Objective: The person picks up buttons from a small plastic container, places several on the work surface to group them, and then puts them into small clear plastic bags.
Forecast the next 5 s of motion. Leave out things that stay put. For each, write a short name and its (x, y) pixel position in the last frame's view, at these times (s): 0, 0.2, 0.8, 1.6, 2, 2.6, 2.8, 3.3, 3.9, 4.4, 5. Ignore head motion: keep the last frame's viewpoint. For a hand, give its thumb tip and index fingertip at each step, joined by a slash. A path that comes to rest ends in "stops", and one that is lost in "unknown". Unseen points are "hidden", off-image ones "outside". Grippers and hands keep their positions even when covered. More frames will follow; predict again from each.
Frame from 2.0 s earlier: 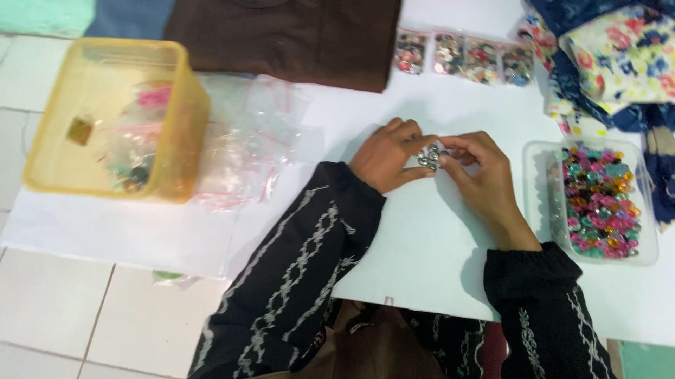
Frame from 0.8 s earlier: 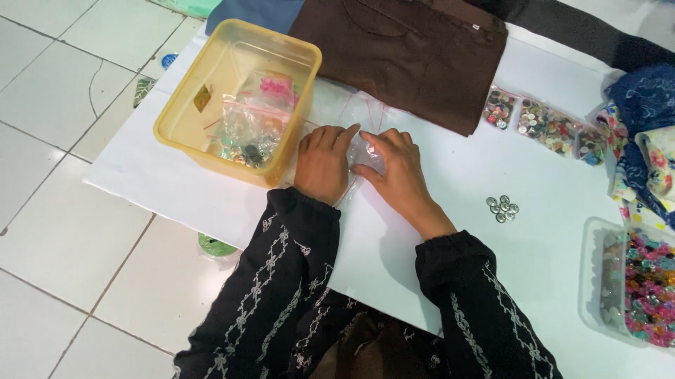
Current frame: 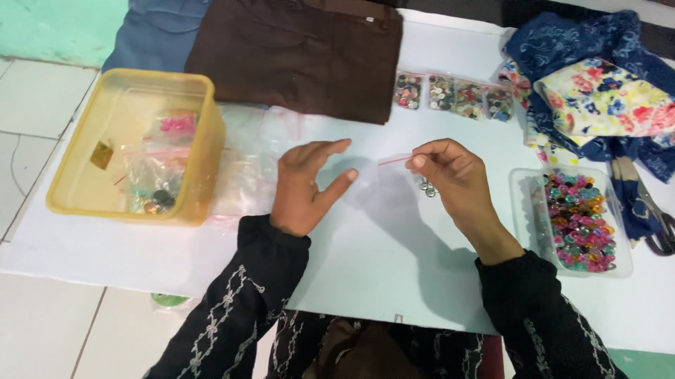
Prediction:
small clear zip bag: (397, 179) (418, 170) (410, 181) (399, 181) (396, 183) (395, 179) (400, 169) (396, 175) (393, 177) (392, 171) (395, 151)
left hand: (353, 171)/(350, 143) (423, 168)/(423, 157) (418, 176)/(424, 170) (415, 171)/(405, 170) (416, 185)/(406, 176) (408, 180)/(424, 145) (394, 159)/(406, 138) (419, 170)/(423, 154) (419, 170)/(423, 157) (412, 165)/(416, 146) (414, 147)/(408, 128)
right hand: (413, 158)/(412, 154) (437, 161)/(436, 158) (441, 164)/(434, 163) (422, 180)/(419, 170) (409, 191)/(414, 178) (419, 183)/(414, 177) (437, 173)/(426, 165) (408, 193)/(406, 177) (400, 204)/(404, 184) (416, 192)/(424, 166) (422, 192)/(414, 180)

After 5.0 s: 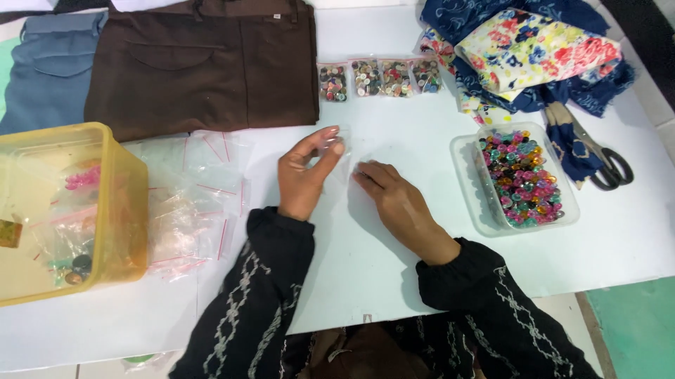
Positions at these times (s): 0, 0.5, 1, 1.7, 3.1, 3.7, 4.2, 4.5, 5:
small clear zip bag: (335, 149) (349, 150) (348, 156) (351, 153) (350, 148) (351, 154) (352, 148) (354, 149) (359, 148)
small bunch of silver buttons: hidden (373, 154) (350, 142) hidden hidden hidden hidden hidden hidden
pair of silver buttons: (376, 176) (376, 176) (376, 176) (376, 176) (394, 164) (352, 140) hidden hidden hidden
pair of silver buttons: hidden (365, 198) (365, 198) (365, 198) (365, 198) (365, 198) (365, 198) (379, 202) (398, 208)
left hand: (344, 146)/(335, 128) (365, 160)/(351, 134) (368, 163)/(356, 138) (369, 161)/(355, 138) (365, 155)/(353, 131) (372, 160)/(357, 136) (368, 156)/(355, 132) (371, 158)/(358, 133) (374, 159)/(361, 134)
right hand: (369, 187)/(358, 176) (382, 160)/(374, 155) (363, 138)/(341, 142) (363, 134)/(340, 125) (398, 171)/(393, 162) (361, 143)/(351, 138) (394, 189)/(377, 170) (406, 208)/(392, 200) (400, 206)/(394, 206)

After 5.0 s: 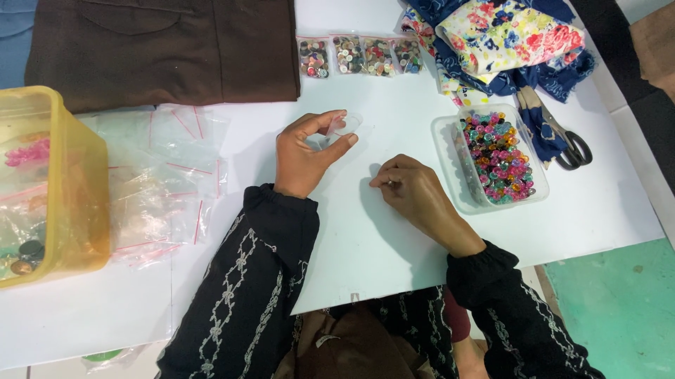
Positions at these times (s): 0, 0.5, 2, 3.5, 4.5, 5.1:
small clear zip bag: (342, 127) (345, 133) (341, 149) (350, 154) (331, 133) (342, 134)
pair of silver buttons: (388, 183) (368, 139) hidden hidden hidden hidden
left hand: (357, 139)/(344, 113) (358, 143)/(348, 117) (346, 132)/(345, 129) (358, 153)/(345, 115) (302, 112)/(337, 104) (305, 110)/(339, 120)
right hand: (382, 188)/(375, 187) (388, 139)/(381, 128) (349, 133)/(347, 131) (351, 132)/(335, 138) (368, 120)/(365, 113) (358, 127)/(363, 129)

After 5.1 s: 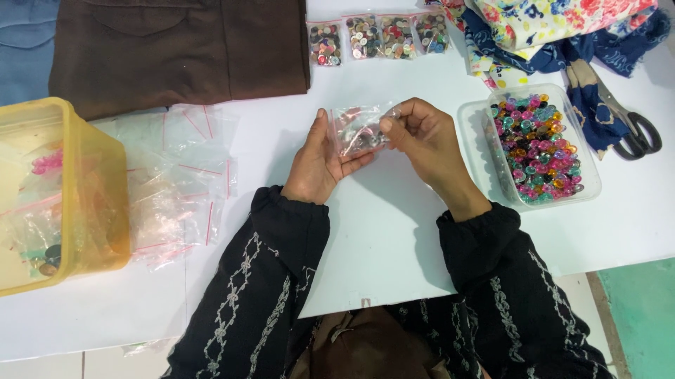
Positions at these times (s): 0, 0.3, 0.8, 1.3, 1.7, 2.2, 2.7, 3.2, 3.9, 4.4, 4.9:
small clear zip bag: (362, 130) (369, 126) (355, 130) (367, 126) (375, 133) (381, 124) (377, 119) (389, 109) (355, 110) (371, 133) (362, 138)
left hand: (321, 105)/(360, 112) (342, 114)/(364, 110) (356, 128)/(346, 102) (364, 144)/(358, 119) (363, 133)/(364, 117) (377, 152)/(368, 124) (367, 141)/(362, 117) (360, 131)/(361, 119) (362, 143)/(359, 113) (369, 132)/(366, 123) (358, 123)/(360, 121)
right hand: (378, 122)/(385, 124) (387, 116)/(394, 116) (360, 142)/(361, 136) (373, 129)/(373, 131) (366, 130)/(367, 134) (384, 117)/(381, 129) (376, 130)/(375, 126) (385, 120)/(388, 117) (369, 133)/(372, 126) (379, 123)/(377, 130) (379, 122)/(375, 123)

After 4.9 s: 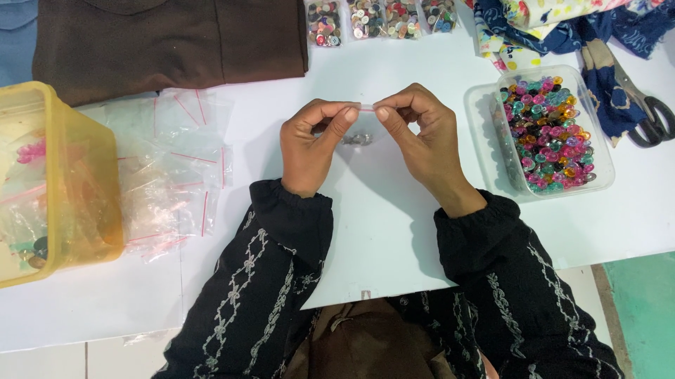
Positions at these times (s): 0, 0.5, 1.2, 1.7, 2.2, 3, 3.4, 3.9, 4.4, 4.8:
small clear zip bag: (361, 124) (362, 125) (374, 108) (359, 130) (160, 203) (11, 232) hidden hidden hidden hidden
left hand: (355, 109)/(358, 106) (355, 109)/(358, 111) (372, 132)/(366, 106) (356, 146)/(359, 126) (153, 219)/(130, 192) outside (256, 212)/(248, 179) (533, 145)/(557, 126) (555, 114)/(546, 109) (558, 97)/(573, 85)
right hand: (378, 106)/(374, 108) (379, 106)/(375, 109) (379, 101)/(378, 102) (366, 119)/(364, 122) (161, 188)/(168, 175) (73, 253)/(17, 224) (316, 259)/(295, 228) (598, 169)/(593, 137) (586, 171)/(572, 157) (563, 113)/(562, 100)

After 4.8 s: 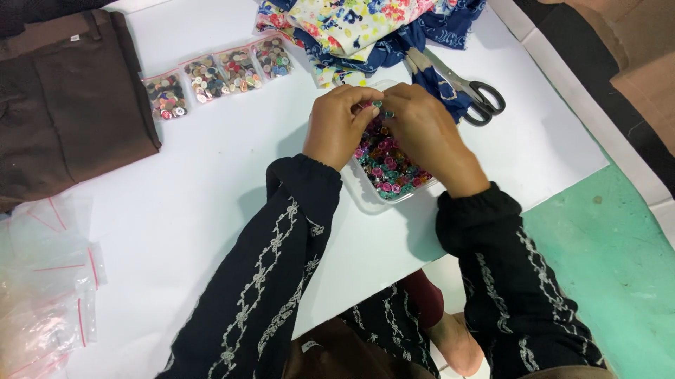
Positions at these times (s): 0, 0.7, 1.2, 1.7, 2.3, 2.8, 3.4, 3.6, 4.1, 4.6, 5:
teal translucent button: (378, 104) (376, 106) hidden hidden (389, 110) (399, 102) (408, 99) (406, 99) (397, 99) hidden hidden
left hand: (374, 106)/(381, 94) (367, 109)/(373, 96) (373, 114)/(376, 95) (350, 129)/(355, 129) (366, 116)/(375, 111) (379, 122)/(383, 101) (383, 131)/(381, 136) (382, 118)/(387, 112) (366, 96)/(373, 86) (367, 94)/(388, 77) (339, 83)/(364, 73)
right hand: (384, 118)/(379, 108) (386, 115)/(380, 101) (398, 108)/(393, 88) (382, 106)/(365, 113) (392, 115)/(385, 107) (402, 106)/(395, 97) (412, 106)/(405, 95) (410, 105)/(404, 96) (400, 104)/(392, 97) (397, 103)/(395, 96) (382, 127)/(378, 121)

